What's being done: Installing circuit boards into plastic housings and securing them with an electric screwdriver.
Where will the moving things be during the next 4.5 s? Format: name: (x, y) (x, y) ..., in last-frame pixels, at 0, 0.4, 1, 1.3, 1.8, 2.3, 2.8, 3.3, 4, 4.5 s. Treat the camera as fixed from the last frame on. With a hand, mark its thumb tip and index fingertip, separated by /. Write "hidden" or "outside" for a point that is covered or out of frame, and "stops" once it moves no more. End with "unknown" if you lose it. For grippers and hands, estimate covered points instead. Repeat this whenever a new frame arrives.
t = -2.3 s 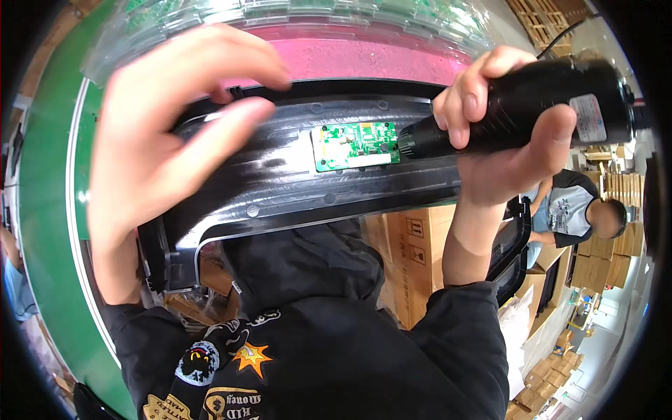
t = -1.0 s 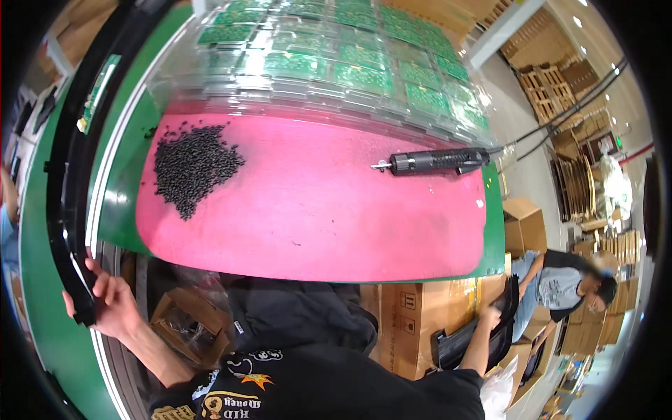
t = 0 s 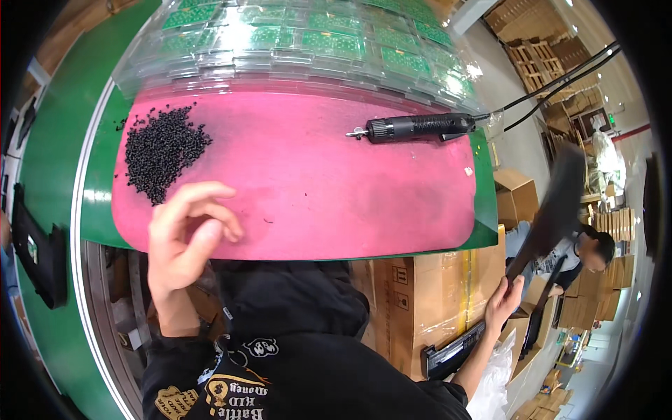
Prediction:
black plastic housing: (551, 215) (327, 218) (322, 217) (315, 214) (297, 189) stops
black electric screwdriver: (417, 128) (417, 128) (417, 128) (417, 128) (417, 128) (417, 128) (417, 128) (417, 128) (417, 128) (382, 71)
green circuit board: hidden hidden (425, 37) (425, 33) (384, 117) (361, 145) (335, 181) (331, 179) (335, 166) (335, 166)
left hand: (219, 219)/(227, 187) (192, 218)/(178, 223) (181, 230)/(159, 250) (172, 231)/(150, 247) (314, 162)/(334, 95) (323, 147)/(337, 110) (296, 197)/(308, 154) (289, 199)/(304, 154) (165, 121)/(169, 105) (160, 111)/(158, 104)
right hand: (506, 279)/(509, 281) (422, 230)/(435, 219) (443, 50)/(427, 25) (441, 42)/(430, 15) (389, 74)/(403, 36) (382, 181)/(404, 126) (363, 203)/(370, 161) (359, 202)/(365, 158) (446, 128)/(451, 103) (445, 59)/(472, 51)

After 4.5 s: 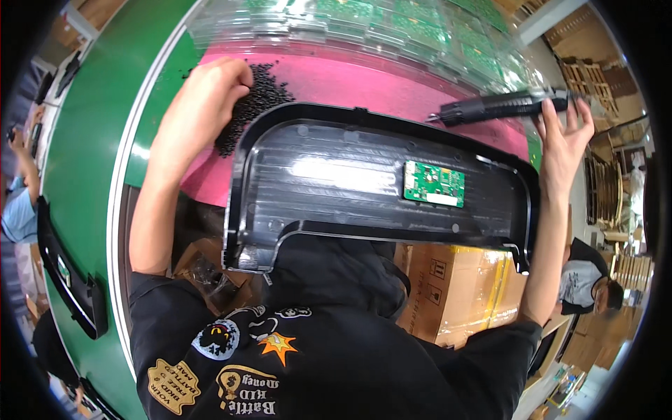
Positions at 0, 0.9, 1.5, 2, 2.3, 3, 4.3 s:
black electric screwdriver: (504, 106) (540, 137) (545, 158) (567, 140) (566, 140) (549, 173) (540, 142)
left hand: (244, 88)/(242, 80) (420, 159)/(423, 142) (423, 152)/(428, 141) (399, 154)/(416, 154) (401, 151)/(419, 151) (413, 165)/(424, 156) (390, 157)/(423, 155)
right hand: (545, 98)/(565, 93) (626, 207)/(587, 131) (617, 246)/(581, 146) (591, 149)/(545, 117) (603, 170)/(556, 126) (618, 256)/(590, 157) (612, 192)/(564, 131)

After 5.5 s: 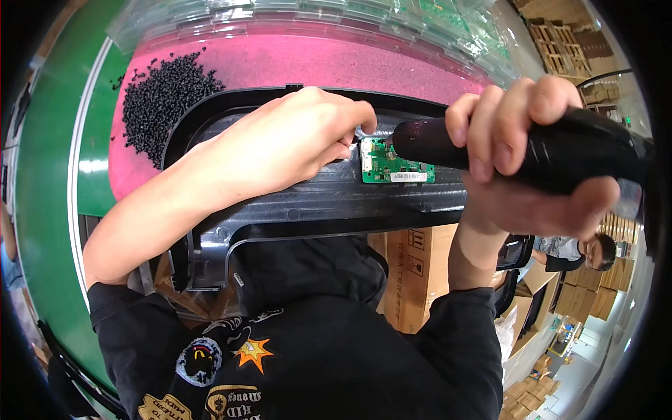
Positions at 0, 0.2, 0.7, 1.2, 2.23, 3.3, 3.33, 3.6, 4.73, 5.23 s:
black electric screwdriver: (525, 147) (522, 138) (517, 99) (517, 153) (526, 193) (514, 148) (517, 150) (526, 195) (549, 173) (555, 151)
left hand: (345, 151)/(368, 125) (345, 150)/(362, 133) (347, 141)/(359, 125) (353, 143)/(370, 123) (355, 131)/(377, 134) (361, 125)/(360, 113) (361, 127)/(361, 115) (355, 157)/(355, 136) (334, 166)/(361, 137) (208, 38)/(227, 39)
right hand: (613, 258)/(553, 120) (611, 198)/(516, 89) (571, 112)/(463, 56) (620, 225)/(570, 123) (629, 288)/(613, 190) (575, 241)/(450, 110) (580, 244)/(452, 110) (575, 337)/(514, 164) (605, 193)/(550, 134) (588, 166)/(528, 115)

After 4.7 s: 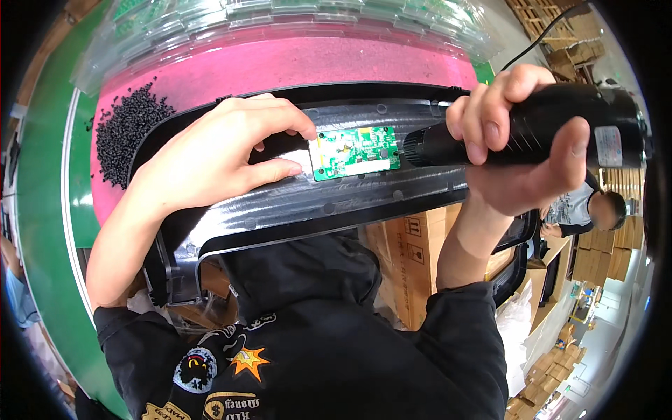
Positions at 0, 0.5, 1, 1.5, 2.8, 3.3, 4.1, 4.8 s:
black plastic housing: (315, 168) (315, 168) (318, 172) (302, 143) (47, 324) stops
black plastic housing: hidden hidden hidden hidden (496, 221) (504, 225) (354, 172) (303, 155)
black electric screwdriver: (525, 128) (533, 104) (451, 33) hidden (422, 51) stops
green circuit board: (355, 152) (355, 152) (365, 158) (316, 137) (43, 324) stops
left hand: (286, 166)/(307, 131) (127, 82)/(147, 76) (165, 275)/(189, 238) (126, 311)/(148, 240) (69, 209)/(78, 195) (171, 192)/(180, 188) (175, 213)/(182, 178) (158, 196)/(161, 200)
right hand: (594, 134)/(506, 78) (560, 102)/(473, 62) (530, 34)/(490, 16) unknown

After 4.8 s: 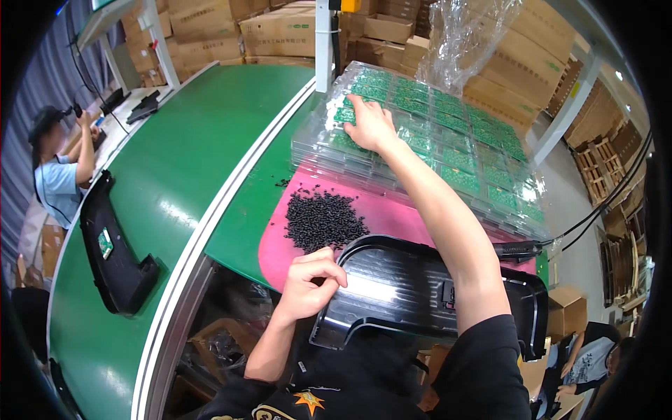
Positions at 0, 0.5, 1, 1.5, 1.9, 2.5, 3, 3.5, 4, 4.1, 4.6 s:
black electric screwdriver: (514, 250) (514, 250) (514, 250) (514, 250) (514, 250) (514, 250) (508, 221) (532, 220) (535, 265) (536, 271) (541, 248)
green circuit board: (349, 113) (400, 171) (479, 265) (457, 288) (457, 290) (458, 280) stops
left hand: (335, 277)/(343, 282) (372, 260)/(360, 216) (449, 276)/(466, 243) (431, 299)/(444, 269) (431, 301)/(446, 269) (320, 220)/(339, 198) (333, 199)/(333, 194) (346, 177)/(342, 175) (454, 267)/(456, 258) (457, 270)/(461, 261) (434, 263)/(445, 255)
right hand: (349, 126)/(353, 95) (401, 182)/(418, 118) (495, 286)/(504, 253) (470, 308)/(481, 279) (470, 309)/(480, 280) (546, 257)/(557, 232) (546, 202)/(566, 198) (580, 203)/(544, 175) (598, 318)/(589, 275) (590, 331)/(589, 282) (589, 262)/(546, 235)

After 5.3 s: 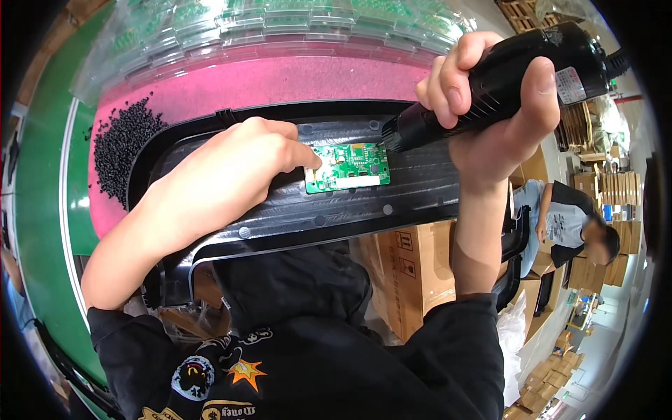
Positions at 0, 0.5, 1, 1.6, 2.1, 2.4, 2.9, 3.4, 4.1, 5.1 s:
black electric screwdriver: (504, 86) (490, 163) (457, 184) (288, 95) (214, 104) (290, 138) (357, 90) (333, 36) (390, 183) (385, 172)
left hand: (269, 169)/(318, 156) (294, 163)/(325, 139) (308, 176)/(327, 141) (296, 142)/(315, 109) (291, 141)/(297, 126) (300, 158)/(299, 137) (294, 135)/(306, 120) (285, 146)/(300, 120) (308, 171)/(325, 132) (296, 130)/(291, 114)
right hand: (564, 72)/(461, 56) (635, 209)/(560, 103) (612, 344)/(585, 152) (616, 92)/(400, 14) (615, 113)/(423, 24) unknown

